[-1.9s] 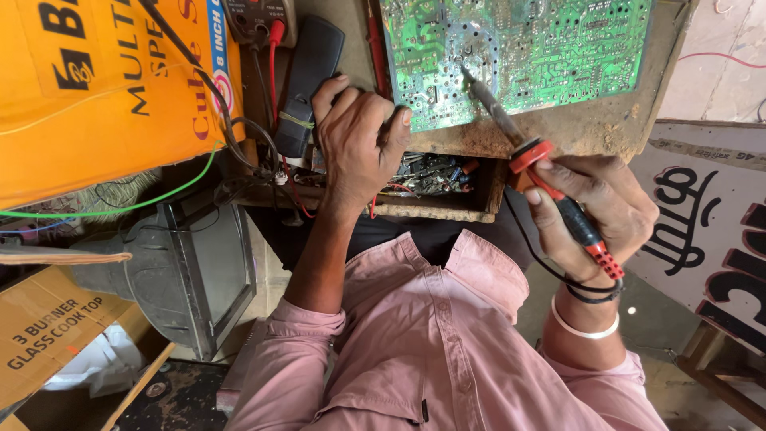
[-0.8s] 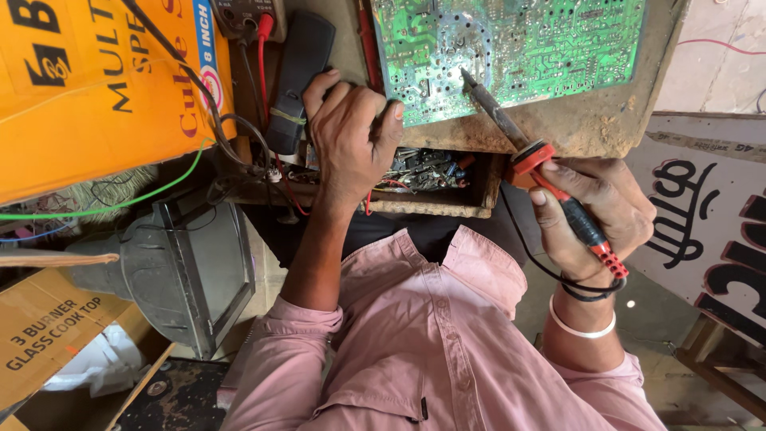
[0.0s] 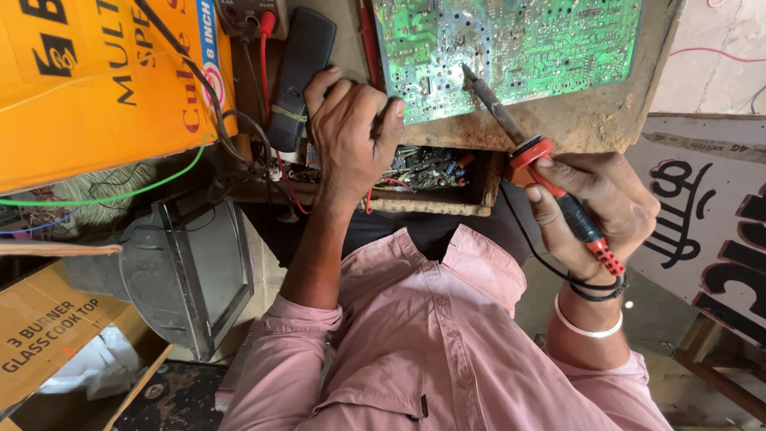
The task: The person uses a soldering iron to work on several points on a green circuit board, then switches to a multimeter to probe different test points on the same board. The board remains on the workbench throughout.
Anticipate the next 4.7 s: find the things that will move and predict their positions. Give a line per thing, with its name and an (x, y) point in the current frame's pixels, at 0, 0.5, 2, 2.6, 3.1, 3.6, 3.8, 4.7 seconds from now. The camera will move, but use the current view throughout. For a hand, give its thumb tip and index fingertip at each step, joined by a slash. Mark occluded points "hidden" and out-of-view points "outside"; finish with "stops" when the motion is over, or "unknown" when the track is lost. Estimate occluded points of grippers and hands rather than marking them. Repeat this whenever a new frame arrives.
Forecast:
red and black soldering iron: (539, 168) (548, 159) (515, 172) (531, 171) (525, 163) (522, 171) (518, 171) (531, 170)
right hand: (530, 183)/(549, 160) (538, 178)/(559, 157) (508, 193)/(519, 172) (518, 186)/(538, 169) (514, 183)/(532, 166) (515, 188)/(529, 166) (514, 190)/(525, 166) (518, 189)/(536, 161)

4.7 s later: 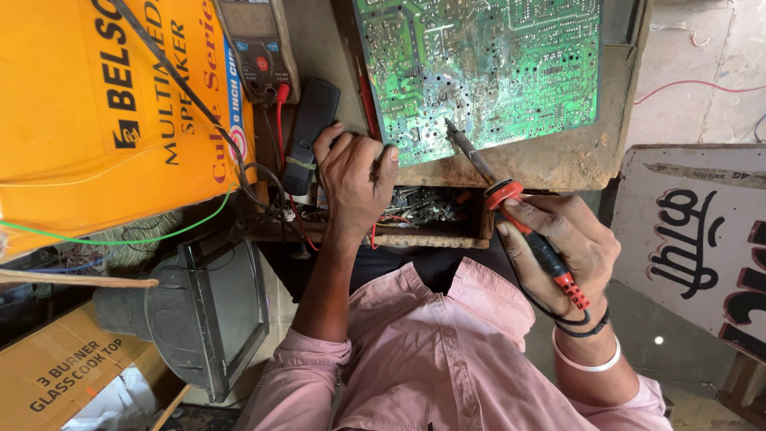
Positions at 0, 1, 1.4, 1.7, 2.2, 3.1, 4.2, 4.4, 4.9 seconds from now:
red and black soldering iron: (512, 206) (505, 202) (506, 209) (496, 205) (505, 211) (506, 193) (517, 218) (514, 215) (503, 219)
right hand: (503, 223)/(515, 198) (499, 220)/(508, 195) (498, 228)/(510, 204) (488, 222)/(499, 202) (499, 226)/(511, 205) (496, 209)/(514, 190) (511, 228)/(531, 213) (507, 227)/(526, 208) (496, 232)/(510, 213)

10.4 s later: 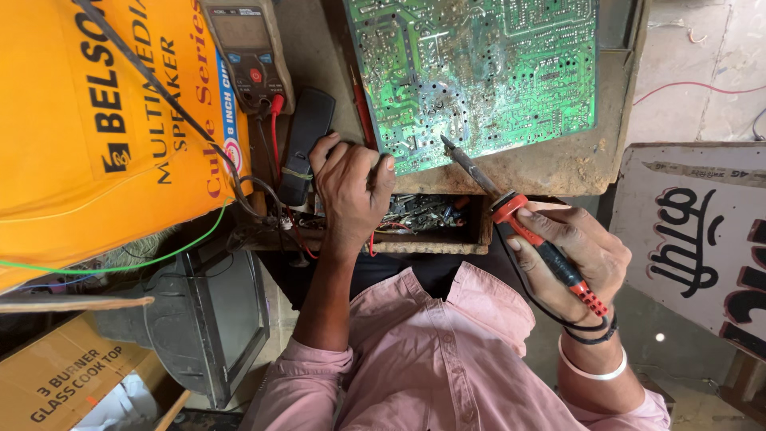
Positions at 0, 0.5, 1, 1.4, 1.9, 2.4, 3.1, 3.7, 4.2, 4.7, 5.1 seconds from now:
red and black soldering iron: (518, 219) (519, 217) (522, 215) (523, 215) (526, 212) (548, 184) (527, 211) (520, 222) (518, 220) (523, 214) (528, 210)
right hand: (508, 233)/(528, 210) (507, 232)/(527, 209) (513, 232)/(532, 208) (512, 232)/(534, 207) (519, 229)/(537, 201) (551, 204)/(556, 185) (522, 226)/(540, 203) (509, 238)/(529, 216) (509, 236)/(524, 215) (515, 230)/(531, 208) (521, 229)/(538, 205)

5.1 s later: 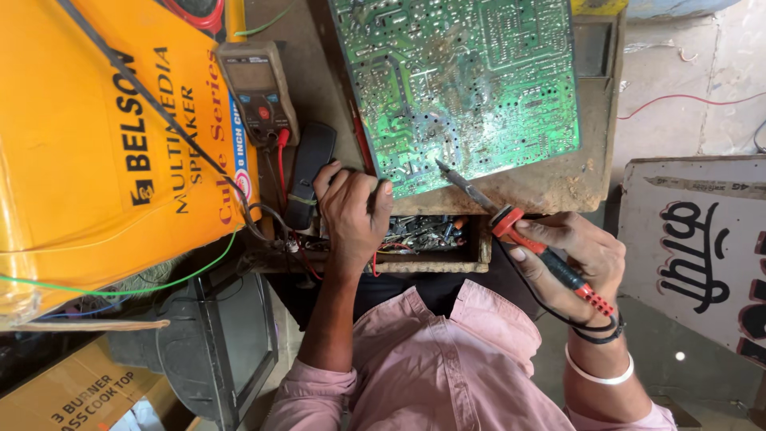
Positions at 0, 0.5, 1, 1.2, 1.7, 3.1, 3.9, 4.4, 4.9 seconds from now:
red and black soldering iron: (518, 230) (518, 233) (518, 235) (516, 237) (507, 231) (488, 253) (488, 248) (501, 236) (497, 240)
right hand: (513, 248)/(527, 225) (513, 246)/(530, 228) (511, 244)/(527, 227) (509, 246)/(524, 230) (503, 243)/(519, 226) (477, 269)/(493, 263) (482, 265)/(493, 245) (494, 252)/(508, 228) (493, 258)/(504, 231)

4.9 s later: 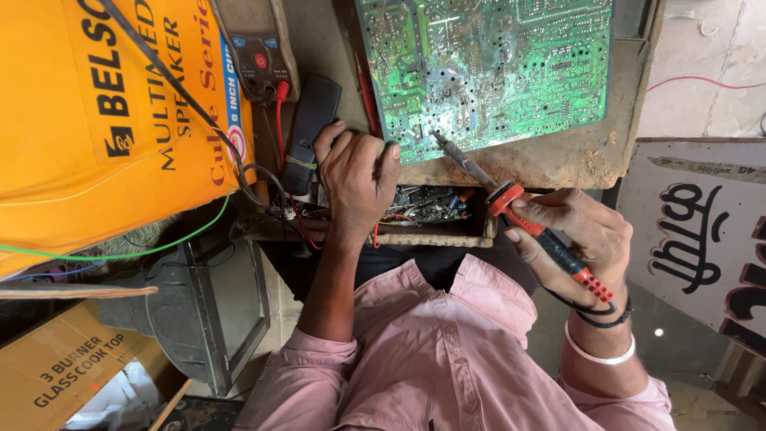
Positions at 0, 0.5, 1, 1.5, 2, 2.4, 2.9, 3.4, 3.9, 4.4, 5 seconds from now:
red and black soldering iron: (516, 210) (501, 212) (607, 176) (684, 34) (668, 18) (659, 13) (644, 36) stops
red multimeter probe: (369, 102) (369, 102) (369, 102) (369, 102) (369, 102) (369, 102) (369, 102) (369, 102) (369, 102) (366, 126) (496, 242)
black multimeter probe: hidden hidden hidden hidden hidden hidden (355, 203) (357, 200) (359, 173) (365, 198) (495, 328)
left hand: (397, 142)/(383, 159) (397, 143)/(383, 157) (394, 142)/(382, 157) (397, 137)/(382, 154) (396, 138)/(382, 155) (397, 137)/(384, 151) (375, 183)/(364, 176) (381, 205)/(344, 197) (360, 184)/(348, 166) (381, 186)/(347, 145) (500, 323)/(524, 307)
right hand: (509, 229)/(524, 200) (493, 232)/(513, 207) (598, 177)/(612, 166) (670, 57)/(698, 35) (646, 51)/(692, 8) (670, 58)/(683, 22) (709, 73)/(713, 44) (716, 88)/(718, 64) (715, 92)/(718, 70) (724, 91)/(723, 74) (449, 240)/(468, 219)

